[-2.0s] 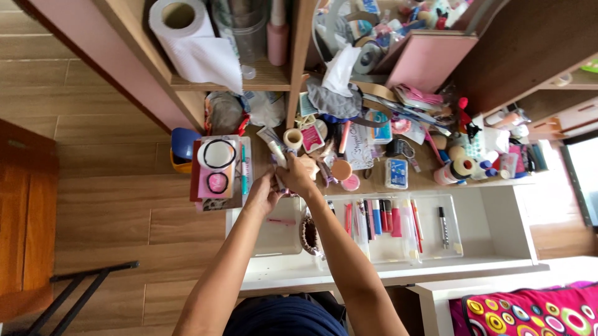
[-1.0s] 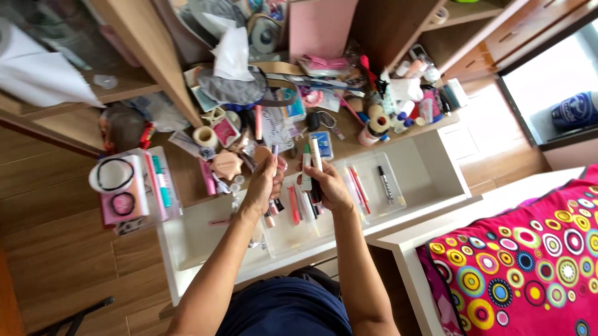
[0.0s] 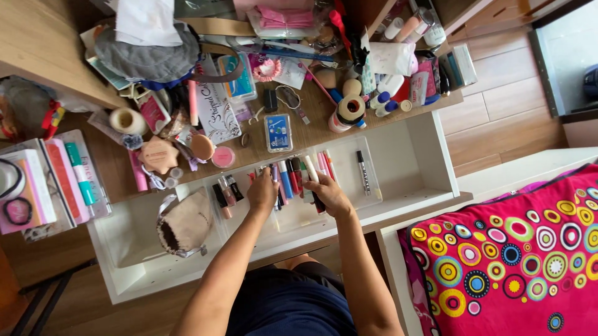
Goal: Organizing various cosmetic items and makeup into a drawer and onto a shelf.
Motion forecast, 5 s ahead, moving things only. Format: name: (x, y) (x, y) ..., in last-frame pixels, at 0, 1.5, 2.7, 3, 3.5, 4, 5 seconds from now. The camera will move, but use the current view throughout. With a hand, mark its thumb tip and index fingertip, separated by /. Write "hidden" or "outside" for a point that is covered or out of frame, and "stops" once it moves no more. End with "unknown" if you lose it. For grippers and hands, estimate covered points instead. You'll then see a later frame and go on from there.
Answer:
small white tube with green cap: (305, 174) (304, 217) (300, 221) stops
slim white cosmetic stick: (311, 170) (323, 174) hidden hidden (297, 216) stops
dark lip gloss tube: (319, 203) (335, 204) (322, 195) (321, 194) (314, 187) (306, 181) hidden
left hand: (278, 182)/(270, 171) (301, 212)/(298, 214) (304, 196)/(303, 192) (297, 211)/(299, 212) (294, 182)/(295, 179) (305, 189)/(305, 182) (267, 179)/(266, 165)
right hand: (303, 181)/(302, 181) (320, 185)/(317, 181) (316, 184)/(314, 174) (314, 187)/(312, 171) (310, 185)/(310, 179) (305, 167)/(313, 163) (274, 171)/(275, 168)

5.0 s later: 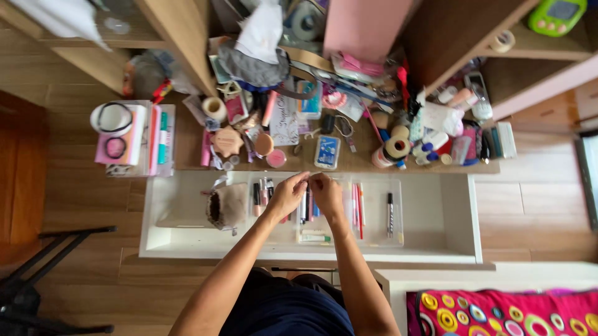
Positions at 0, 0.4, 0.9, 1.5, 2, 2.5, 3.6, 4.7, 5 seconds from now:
white cream tube with metallic cap: (194, 108) (194, 108) (194, 108) (184, 114) (171, 126) (138, 128) (96, 118) (160, 115) (198, 131)
teal and white cosmetic stick: (163, 138) (163, 138) (163, 138) (163, 138) (163, 138) hidden hidden (147, 128) (183, 156)
left hand: (305, 183)/(306, 172) (239, 164)/(240, 151) (164, 149)/(159, 132) (164, 145)/(170, 135) (155, 132)/(168, 134) (110, 134)/(130, 129) (59, 121)/(84, 111) (144, 125)/(153, 123) (196, 149)/(203, 132)
right hand: (312, 179)/(312, 178) (258, 159)/(259, 155) (182, 134)/(181, 126) (185, 123)/(192, 122) (182, 146)/(172, 148) (165, 146)/(169, 141) (151, 152)/(151, 130) (175, 151)/(171, 143) (206, 177)/(203, 168)

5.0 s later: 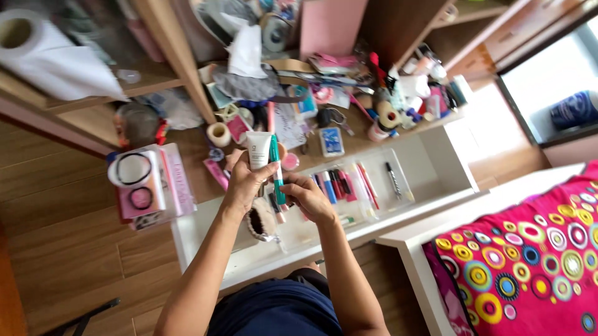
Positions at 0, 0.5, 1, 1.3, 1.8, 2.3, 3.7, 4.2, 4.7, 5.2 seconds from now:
white cream tube with metallic cap: (259, 152) (328, 158) (325, 168) (317, 176) (311, 178) (326, 171) (330, 175) (312, 191) (308, 205) (309, 203)
teal and white cosmetic stick: (278, 170) (354, 179) (340, 193) (332, 190) (333, 184) stops
left hand: (277, 163)/(273, 149) (340, 162)/(337, 160) (332, 167)/(329, 167) (315, 175)/(320, 175) (309, 177)/(311, 175) (322, 174)/(322, 170) (299, 202)/(286, 195) (293, 188)/(292, 186) (310, 210)/(303, 209) (298, 213)/(285, 206)
right hand: (282, 188)/(274, 182) (355, 193)/(355, 188) (344, 205)/(344, 202) (332, 199)/(335, 192) (333, 183)/(333, 183) (338, 184)/(331, 180) (338, 186)/(333, 183) (324, 198)/(322, 198) (304, 187)/(302, 185) (305, 204)/(307, 190)

